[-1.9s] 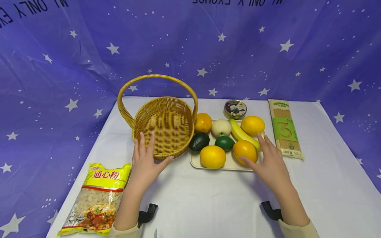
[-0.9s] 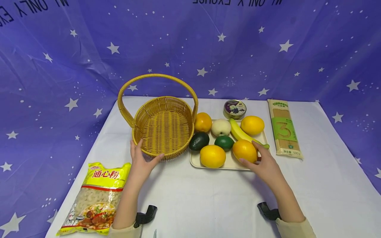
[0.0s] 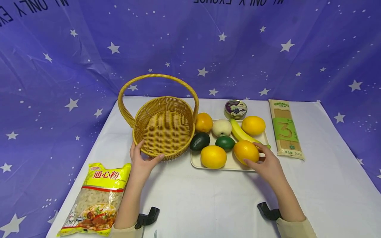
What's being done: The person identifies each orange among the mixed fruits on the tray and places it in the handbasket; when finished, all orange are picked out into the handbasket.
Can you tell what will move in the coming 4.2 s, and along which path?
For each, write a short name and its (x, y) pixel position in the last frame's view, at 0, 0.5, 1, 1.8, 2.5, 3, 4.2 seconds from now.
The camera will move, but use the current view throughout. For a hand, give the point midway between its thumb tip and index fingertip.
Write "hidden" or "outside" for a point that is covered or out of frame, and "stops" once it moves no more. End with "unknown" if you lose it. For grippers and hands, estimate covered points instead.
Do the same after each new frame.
orange: (246, 153) (243, 145) (225, 134) (180, 129) (159, 140) (160, 144) (162, 146)
right hand: (249, 151) (247, 145) (228, 134) (180, 129) (158, 139) (158, 143) (222, 108)

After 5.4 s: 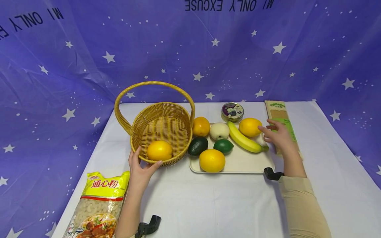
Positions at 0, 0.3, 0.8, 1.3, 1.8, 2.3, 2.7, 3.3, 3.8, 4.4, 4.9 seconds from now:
orange: (251, 128) (251, 128) (250, 127) (250, 127) (251, 127) (249, 120) (235, 120) (204, 132) (186, 137) (176, 141) (176, 140)
right hand: (264, 123) (260, 123) (254, 121) (254, 122) (254, 122) (253, 116) (239, 116) (206, 128) (187, 133) (174, 138) (174, 138)

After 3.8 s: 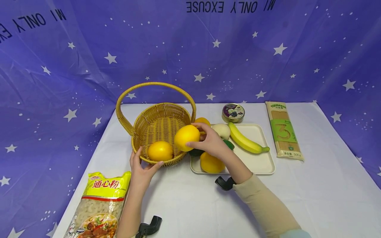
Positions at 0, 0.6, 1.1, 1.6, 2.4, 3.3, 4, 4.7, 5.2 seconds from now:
orange: (187, 138) (177, 141) (177, 140) (177, 134) (178, 137) stops
right hand: (188, 133) (176, 138) (175, 139) (175, 141) (210, 136) (219, 160) (214, 159) stops

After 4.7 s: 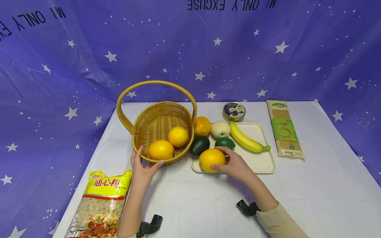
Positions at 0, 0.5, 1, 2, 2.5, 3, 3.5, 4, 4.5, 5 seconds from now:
orange: (212, 161) (213, 159) (210, 148) (169, 131) (154, 130) (147, 132) (145, 134) (146, 134) (150, 134) (155, 133)
right hand: (212, 158) (214, 156) (211, 145) (169, 128) (153, 127) (145, 129) (142, 130) (144, 129) (147, 129) (152, 124)

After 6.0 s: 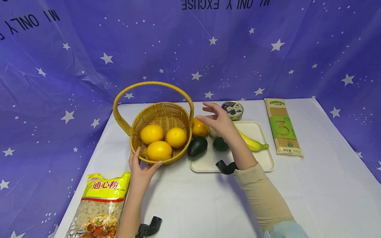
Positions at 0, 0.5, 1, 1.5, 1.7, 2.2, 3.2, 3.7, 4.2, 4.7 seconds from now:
orange: (200, 128) (200, 128) (200, 128) (199, 124) (199, 123) (200, 123) (207, 120) (195, 127) (180, 127) (168, 117)
right hand: (199, 109) (201, 118) (197, 117) (195, 121) (195, 122) (197, 121) (207, 117) (195, 122) (180, 121) (167, 114)

